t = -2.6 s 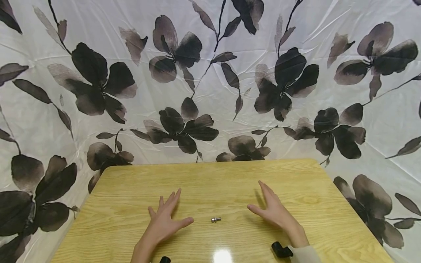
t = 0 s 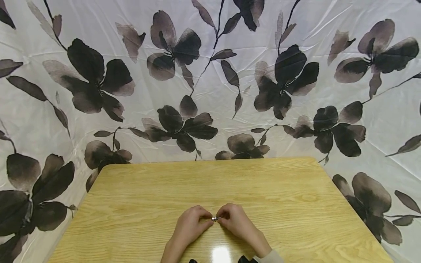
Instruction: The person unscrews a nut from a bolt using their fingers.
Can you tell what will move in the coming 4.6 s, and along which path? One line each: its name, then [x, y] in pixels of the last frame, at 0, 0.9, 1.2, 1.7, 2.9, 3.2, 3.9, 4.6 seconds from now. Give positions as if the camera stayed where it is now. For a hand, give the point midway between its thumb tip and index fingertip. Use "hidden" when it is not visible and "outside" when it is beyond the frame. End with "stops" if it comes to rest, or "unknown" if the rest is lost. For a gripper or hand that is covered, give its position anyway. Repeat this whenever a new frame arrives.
silver metal bolt: [216, 218] [216, 211] [215, 203] [213, 192] stops
small silver hex nut: [215, 218] [216, 211] [216, 203] [214, 192] stops
left hand: [208, 219] [209, 209] [208, 203] [206, 193] [205, 192] stops
right hand: [211, 218] [212, 209] [212, 202] [210, 189] [207, 192] [210, 188] stops

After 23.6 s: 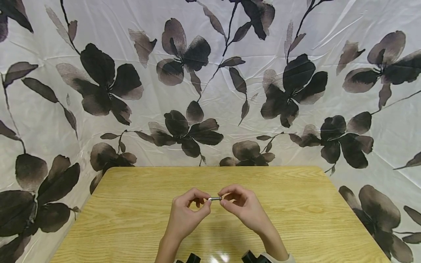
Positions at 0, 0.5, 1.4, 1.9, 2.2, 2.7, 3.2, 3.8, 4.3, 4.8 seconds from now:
silver metal bolt: [214, 199] [214, 199] [214, 198] [214, 199] [215, 199] [215, 198] [213, 201] [211, 203] [196, 213] [165, 219]
small silver hex nut: [220, 198] [221, 198] [180, 201] [155, 202] stops
left hand: [205, 199] [205, 200] [204, 199] [206, 200] [206, 201] [207, 200] [205, 201] [202, 204] [187, 214] [157, 220]
right hand: [214, 197] [215, 198] [213, 197] [213, 198] [213, 199] [213, 198] [211, 201] [207, 204] [203, 207] [184, 206]

